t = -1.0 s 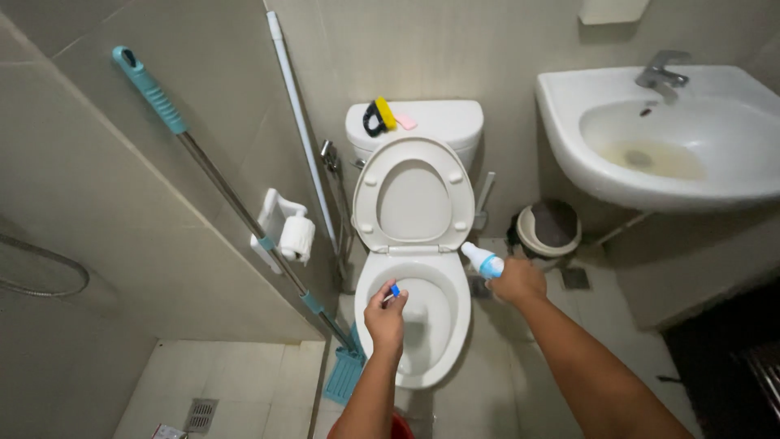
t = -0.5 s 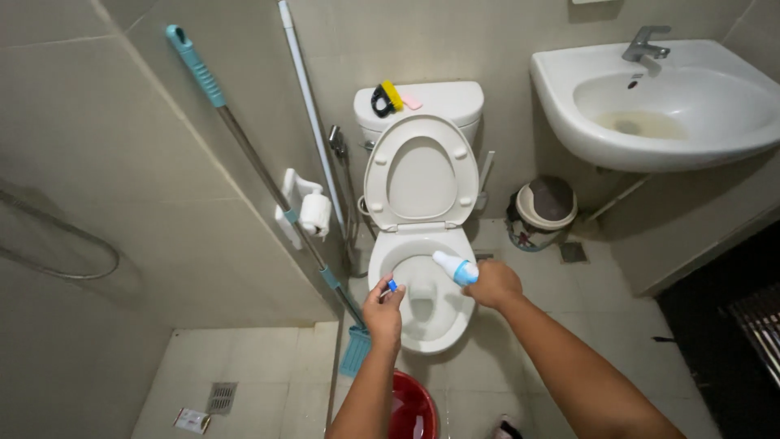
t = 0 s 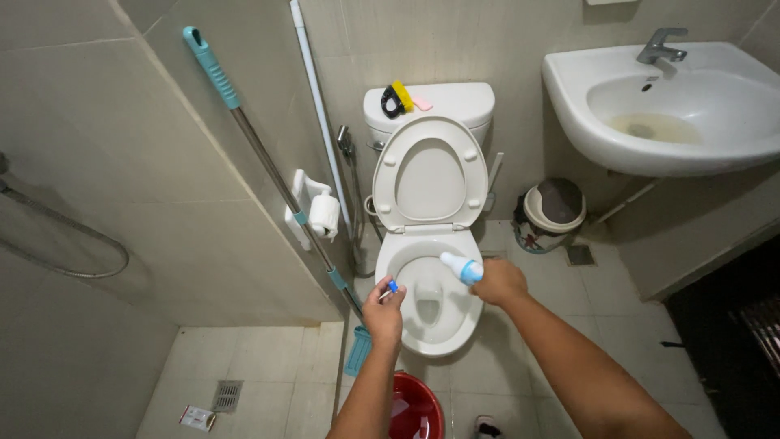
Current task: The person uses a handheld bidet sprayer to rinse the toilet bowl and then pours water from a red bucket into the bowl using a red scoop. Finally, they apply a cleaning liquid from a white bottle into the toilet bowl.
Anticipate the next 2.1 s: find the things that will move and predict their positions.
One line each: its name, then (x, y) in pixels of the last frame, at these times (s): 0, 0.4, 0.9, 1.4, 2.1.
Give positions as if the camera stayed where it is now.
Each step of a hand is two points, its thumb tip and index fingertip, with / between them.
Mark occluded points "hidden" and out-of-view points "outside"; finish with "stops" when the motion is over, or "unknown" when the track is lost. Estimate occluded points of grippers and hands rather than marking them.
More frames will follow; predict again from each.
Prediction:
white cleaner bottle with blue label: (468, 271) (490, 238) (465, 202) (452, 190) (438, 177)
small blue bottle cap: (394, 287) (403, 262) (399, 237) (395, 233) (398, 215)
left hand: (403, 289)/(392, 278) (413, 265)/(401, 256) (409, 239)/(397, 231) (405, 233)/(392, 227) (407, 215)/(395, 208)
right hand: (473, 295)/(485, 281) (495, 259)/(506, 246) (469, 221)/(479, 208) (457, 205)/(465, 193) (445, 192)/(452, 179)

